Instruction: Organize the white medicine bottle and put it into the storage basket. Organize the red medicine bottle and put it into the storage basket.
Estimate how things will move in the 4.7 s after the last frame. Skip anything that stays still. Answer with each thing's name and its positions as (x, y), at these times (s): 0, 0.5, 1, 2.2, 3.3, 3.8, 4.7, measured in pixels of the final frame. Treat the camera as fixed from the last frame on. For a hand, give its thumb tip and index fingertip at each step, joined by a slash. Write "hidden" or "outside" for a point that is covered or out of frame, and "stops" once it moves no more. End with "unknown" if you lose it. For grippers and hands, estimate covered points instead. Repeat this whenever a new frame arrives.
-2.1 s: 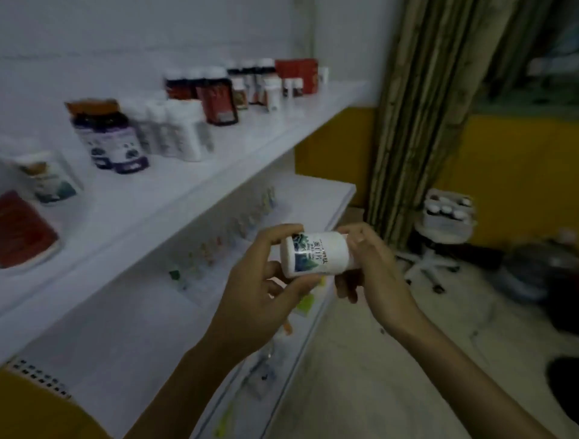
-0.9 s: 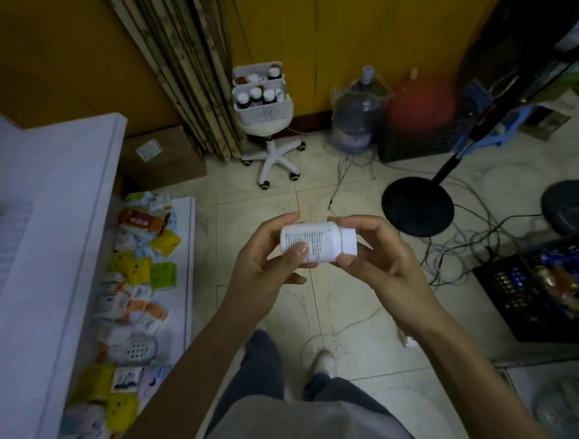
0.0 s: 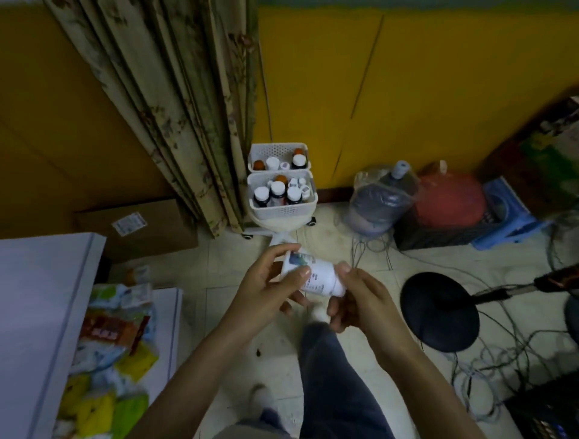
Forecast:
small white medicine bottle with green-blue label: (314, 274) (294, 141) (289, 124) (280, 130) hidden hidden hidden
left hand: (304, 270)/(302, 250) (292, 130)/(289, 144) (263, 135)/(258, 140) (267, 167)/(241, 147) unknown
right hand: (341, 270)/(325, 284) (307, 136)/(304, 141) (292, 125)/(297, 120) (268, 166)/(260, 151) unknown

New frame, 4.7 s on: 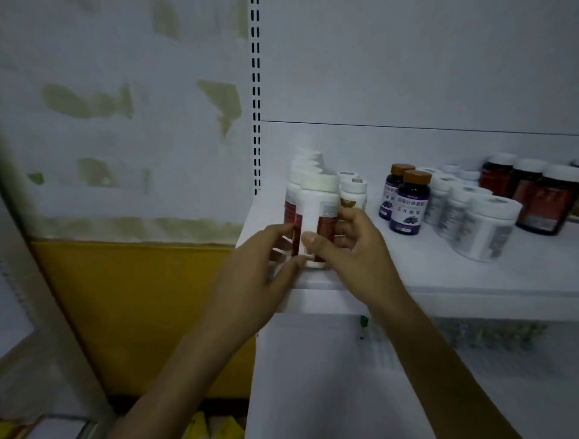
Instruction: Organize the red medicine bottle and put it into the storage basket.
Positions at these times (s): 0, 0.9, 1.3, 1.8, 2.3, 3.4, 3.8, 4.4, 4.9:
red-label medicine bottle with cream cap: (317, 220) (330, 233) (322, 231) (315, 222) (315, 229) stops
red-label medicine bottle with white cap: (293, 201) (293, 201) (293, 201) (293, 201) (296, 201) (269, 238) (305, 374) outside outside
left hand: (310, 254)/(299, 223) (318, 269)/(304, 231) (329, 269)/(308, 224) (321, 253)/(301, 208) (287, 214)/(285, 185) (270, 285)/(241, 216) outside/(273, 344) outside outside
right hand: (303, 233)/(323, 207) (308, 253)/(312, 217) (312, 256)/(324, 210) (302, 246)/(317, 211) (338, 202)/(326, 194) (319, 251)/(340, 235) (349, 384)/(338, 334) outside outside

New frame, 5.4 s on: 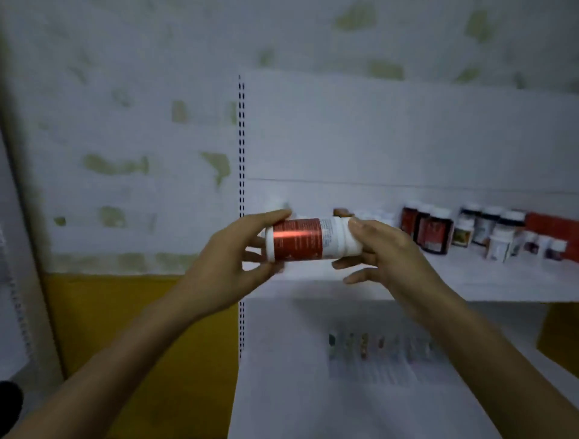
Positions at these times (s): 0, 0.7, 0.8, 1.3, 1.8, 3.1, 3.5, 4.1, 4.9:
red-label medicine bottle with white cap: (313, 239) (260, 170) (258, 180) (265, 222) (267, 227) stops
red-label medicine bottle with white cap: (264, 220) (264, 220) (264, 220) (264, 220) (264, 220) (219, 169) (225, 165) (232, 180) (265, 218)
left hand: (280, 263)/(291, 212) (254, 185)/(254, 172) (255, 196)/(254, 181) (267, 240)/(264, 227) (267, 249)/(267, 233) (219, 177)/(210, 160) (230, 174)/(217, 158) (237, 189)/(224, 175) (263, 234)/(262, 224)
right hand: (350, 221)/(336, 226) (254, 142)/(269, 148) (251, 155)/(267, 160) (258, 197)/(275, 201) (258, 200)/(279, 200) (228, 161)/(221, 147) (237, 156)/(226, 143) (243, 162)/(233, 159) (260, 185)/(274, 184)

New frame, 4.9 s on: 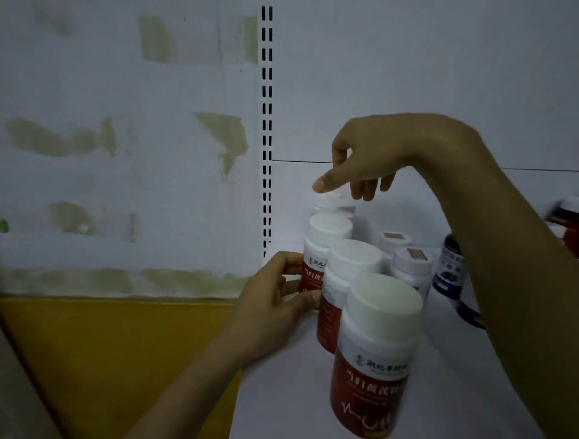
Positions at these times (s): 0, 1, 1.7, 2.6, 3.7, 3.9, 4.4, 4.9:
red-label medicine bottle with white cap: (323, 253) (331, 267) stops
red-label medicine bottle with white cap: (331, 210) (258, 199) (215, 160) (264, 198) (323, 237) (324, 237) (322, 247) (322, 247)
red-label medicine bottle with white cap: (332, 205) (332, 205) (332, 205) (332, 205) (319, 211) (312, 210) (246, 136) (235, 106)
left hand: (323, 295)/(316, 267) (258, 239)/(247, 211) (221, 201)/(178, 150) (266, 219)/(254, 185) (316, 268)/(320, 238) (318, 268)/(314, 243) (233, 184)/(227, 158) (232, 166)/(196, 125)
right hand: (314, 185)/(340, 181) (284, 160)/(279, 145) (257, 118)/(231, 108) (272, 162)/(253, 143) (312, 185)/(332, 180) (305, 171)/(322, 169) (290, 105)/(282, 87) (276, 73)/(261, 58)

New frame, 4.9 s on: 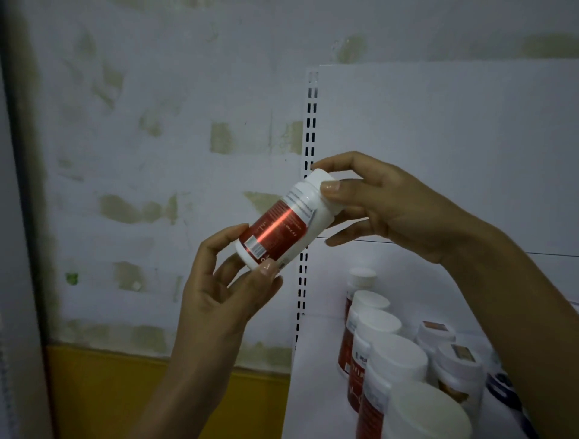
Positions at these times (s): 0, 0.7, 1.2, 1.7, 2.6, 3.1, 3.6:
left hand: (283, 267)/(255, 228) (288, 197)/(315, 195) unknown
right hand: (321, 191)/(309, 175) (309, 158)/(301, 152) unknown

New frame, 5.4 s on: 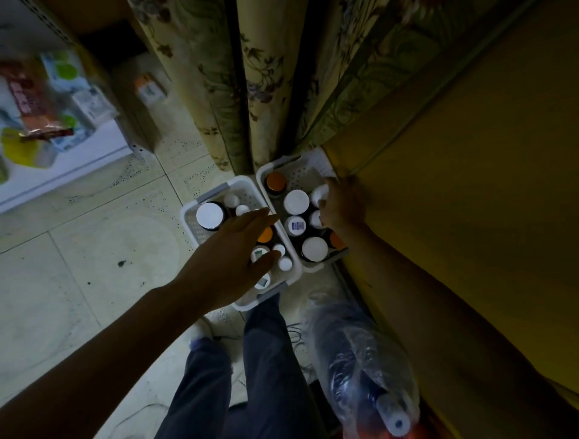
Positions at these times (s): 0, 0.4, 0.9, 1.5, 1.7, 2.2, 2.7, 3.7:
left hand: (281, 250)/(280, 203) (232, 299)/(220, 231) outside unknown
right hand: (322, 198)/(328, 176) (285, 266)/(302, 229) outside unknown

